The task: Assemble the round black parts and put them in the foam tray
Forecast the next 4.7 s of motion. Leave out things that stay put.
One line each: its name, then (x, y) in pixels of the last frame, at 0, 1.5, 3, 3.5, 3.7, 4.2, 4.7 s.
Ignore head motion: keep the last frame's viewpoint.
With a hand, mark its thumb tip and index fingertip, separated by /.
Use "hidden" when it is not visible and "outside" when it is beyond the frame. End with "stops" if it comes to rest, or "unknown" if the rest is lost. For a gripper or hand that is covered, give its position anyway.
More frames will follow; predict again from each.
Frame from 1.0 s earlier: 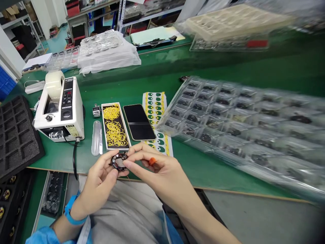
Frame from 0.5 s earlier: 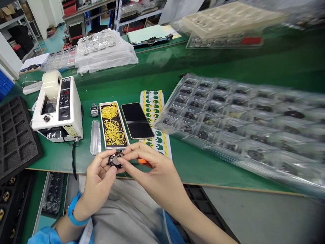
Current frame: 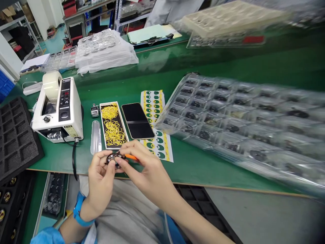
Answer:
round black part: (115, 160) (113, 168) (103, 163) (114, 165) (117, 165) (129, 167) (134, 174)
orange plastic stick: (132, 157) (141, 179) (135, 171) (144, 170) (146, 170) (154, 168) (157, 172)
piece of clear tape: hidden hidden hidden (59, 142) (57, 140) (87, 154) (136, 178)
left hand: (116, 158)/(113, 154) (113, 168)/(116, 158) (101, 165)/(107, 157) (53, 141)/(64, 142) (54, 139)/(59, 145) (102, 160)/(100, 169) (129, 174)/(125, 182)
right hand: (117, 156)/(115, 158) (122, 170)/(119, 161) (108, 164)/(121, 181) unknown

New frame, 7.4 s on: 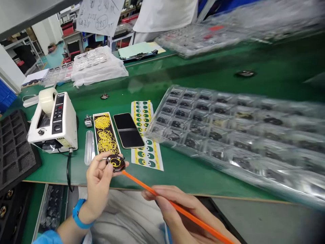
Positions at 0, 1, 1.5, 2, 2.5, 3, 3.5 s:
round black part: (116, 163) (117, 168) (112, 167) (109, 174) (114, 175) (99, 166) (97, 167)
orange plastic stick: (175, 206) (157, 198) (126, 200) (180, 193) (134, 192) (140, 161) (114, 176)
left hand: (110, 163)/(110, 154) (119, 169)/(114, 154) (111, 166)/(109, 155) (118, 174)/(110, 168) (116, 180)/(118, 164) (103, 172)/(100, 160) (101, 173)/(97, 158)
right hand: (153, 199)/(153, 191) outside/(124, 182) (124, 199)/(111, 182) (164, 213)/(156, 196) (120, 180)/(121, 171) (114, 153)/(120, 160) (103, 170)/(100, 174)

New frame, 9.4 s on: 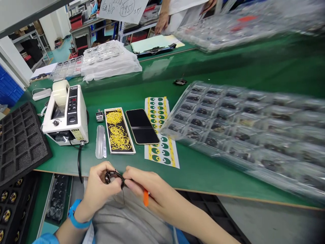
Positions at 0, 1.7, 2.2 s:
round black part: (115, 179) hidden (148, 181)
orange plastic stick: (146, 197) hidden (167, 176)
piece of clear tape: hidden (74, 129) (149, 183)
left hand: (119, 178)/(115, 179) (78, 135)/(78, 143) (150, 178)/(138, 188)

